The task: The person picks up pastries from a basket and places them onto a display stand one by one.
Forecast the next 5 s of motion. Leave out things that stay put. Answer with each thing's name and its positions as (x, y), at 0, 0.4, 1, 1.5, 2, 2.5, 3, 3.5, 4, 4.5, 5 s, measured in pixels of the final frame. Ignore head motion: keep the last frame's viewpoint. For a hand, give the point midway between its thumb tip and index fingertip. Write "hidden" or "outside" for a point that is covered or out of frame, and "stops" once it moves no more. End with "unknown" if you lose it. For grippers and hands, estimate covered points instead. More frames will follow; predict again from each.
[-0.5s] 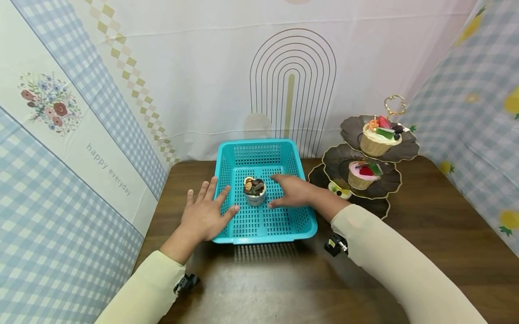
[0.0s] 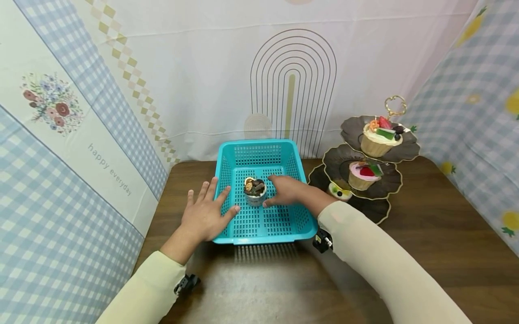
chocolate-topped dessert cup: (255, 191) (255, 191) (255, 190) (254, 191) (254, 194) (257, 188) (265, 184) (283, 186) (304, 196) (323, 202) (340, 214)
right hand: (266, 189) (263, 189) (259, 190) (258, 191) (257, 192) (260, 187) (269, 182) (287, 184) (309, 192) (329, 200) (346, 212)

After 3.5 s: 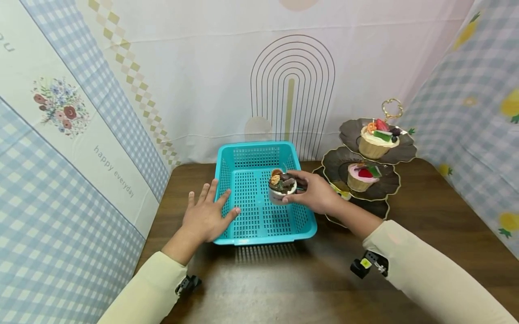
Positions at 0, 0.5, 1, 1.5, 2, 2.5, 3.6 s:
chocolate-topped dessert cup: (282, 187) (303, 197) (321, 203) (339, 215) (344, 224) (353, 220) (364, 207)
right hand: (286, 185) (308, 194) (328, 201) (345, 213) (350, 222) (359, 219) (372, 206)

